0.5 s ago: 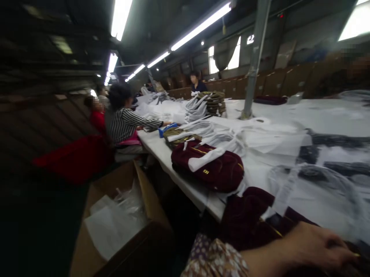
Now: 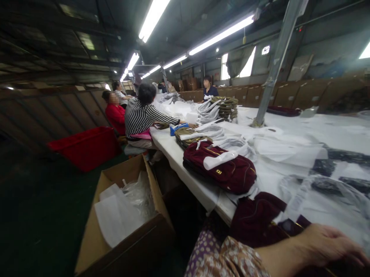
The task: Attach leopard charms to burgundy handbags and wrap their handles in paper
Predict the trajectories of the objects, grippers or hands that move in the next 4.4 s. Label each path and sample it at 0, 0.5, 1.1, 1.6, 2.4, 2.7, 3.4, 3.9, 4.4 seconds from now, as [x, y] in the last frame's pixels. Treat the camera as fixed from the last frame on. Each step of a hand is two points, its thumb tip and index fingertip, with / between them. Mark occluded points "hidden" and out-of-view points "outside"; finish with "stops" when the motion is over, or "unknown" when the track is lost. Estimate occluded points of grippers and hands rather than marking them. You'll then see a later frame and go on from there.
leopard charm with strap and gold clasp: hidden outside [361, 276] [361, 276] outside outside outside outside outside
burgundy handbag with wrapped handles: [283, 239] [283, 239] [283, 239] [283, 239] [283, 239] [283, 239] [283, 239] [306, 266] [299, 264]

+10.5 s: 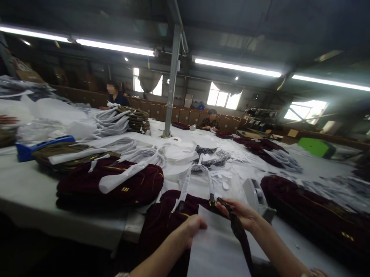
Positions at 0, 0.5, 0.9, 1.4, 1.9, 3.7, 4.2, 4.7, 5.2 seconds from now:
leopard charm with strap and gold clasp: [234, 219] [220, 226] [218, 225] [217, 225] [219, 231] [221, 249] [210, 250] hidden hidden
white wrapping paper sheet: [217, 246] [215, 246] [212, 239] [217, 233] [223, 240] [218, 243] [208, 239] stops
left hand: [207, 225]/[215, 222] [212, 216]/[217, 221] [209, 211]/[220, 220] [222, 219]/[220, 218] [220, 219]/[220, 217] [218, 218]/[217, 221] [216, 217]/[217, 217] [213, 228]/[210, 223] [206, 227]/[211, 223]
right hand: [223, 200]/[218, 201] [216, 215]/[216, 213] [216, 218]/[217, 216] [221, 233]/[217, 221] [237, 228]/[235, 226] [234, 224]/[232, 233] [214, 213]/[223, 223] [211, 218]/[217, 225] [210, 216]/[216, 224]

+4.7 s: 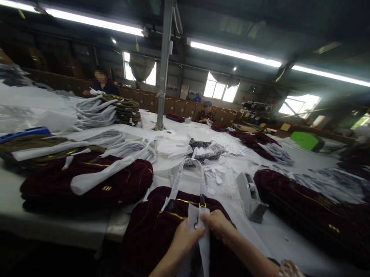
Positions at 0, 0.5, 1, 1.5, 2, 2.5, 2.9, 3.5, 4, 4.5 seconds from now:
white wrapping paper sheet: [200, 239] [199, 240] [204, 234] [205, 237] [202, 238] [203, 237] [202, 230] [202, 230] [202, 231] [203, 239]
piece of clear tape: hidden hidden hidden hidden hidden hidden hidden [260, 201] [265, 212] [214, 216]
left hand: [204, 228]/[201, 222] [197, 227]/[201, 221] [203, 229]/[204, 218] [203, 223]/[202, 212] [209, 212]/[210, 223] [206, 218]/[206, 223] stops
right hand: [202, 216]/[208, 224] [201, 214]/[207, 223] [203, 215]/[210, 224] [203, 209]/[209, 221] [205, 207]/[210, 220] [210, 204]/[213, 222] [268, 195]/[265, 201] [263, 199]/[263, 202] [268, 216]/[268, 223] [218, 212]/[218, 220]

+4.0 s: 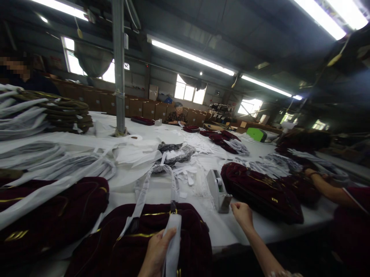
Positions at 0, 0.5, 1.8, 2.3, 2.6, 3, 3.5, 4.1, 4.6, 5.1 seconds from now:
white wrapping paper sheet: [172, 245] [173, 255] [168, 255] [164, 253] [169, 253] [169, 261] [164, 264] [164, 269] [163, 269] [158, 275]
piece of clear tape: [230, 203] [182, 225] [173, 223] [172, 222] [173, 221] hidden hidden hidden hidden hidden
left hand: [177, 228]/[177, 235] [177, 229]/[177, 235] [172, 223]/[176, 232] [171, 221]/[177, 230] [172, 222]/[179, 230] [175, 227]/[176, 232] [168, 262]/[170, 244] outside/[163, 263] outside outside/[143, 273]
right hand: [233, 207]/[233, 213] [186, 220]/[187, 228] [173, 218]/[179, 225] [175, 222]/[175, 226] [183, 224]/[182, 233] [172, 244]/[170, 264] [165, 251]/[164, 262] [161, 256]/[162, 268] [163, 252]/[163, 274] [159, 253]/[161, 267]

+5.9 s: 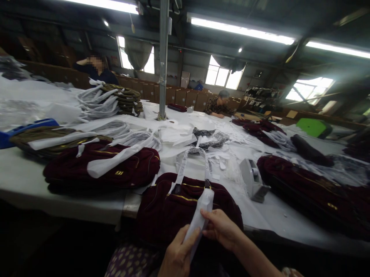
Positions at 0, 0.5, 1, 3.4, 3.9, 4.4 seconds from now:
piece of clear tape: hidden hidden hidden [252, 204] [198, 235] [197, 233]
left hand: [191, 245]/[201, 230] [187, 219]/[181, 209] [199, 223]/[200, 229] [203, 229]/[200, 234] [205, 232]/[203, 238] [202, 230]/[202, 238]
right hand: [201, 209]/[200, 218] [202, 209]/[200, 212] [202, 208]/[201, 212] [256, 212]/[256, 216] [202, 231]/[206, 244] [200, 227]/[208, 241]

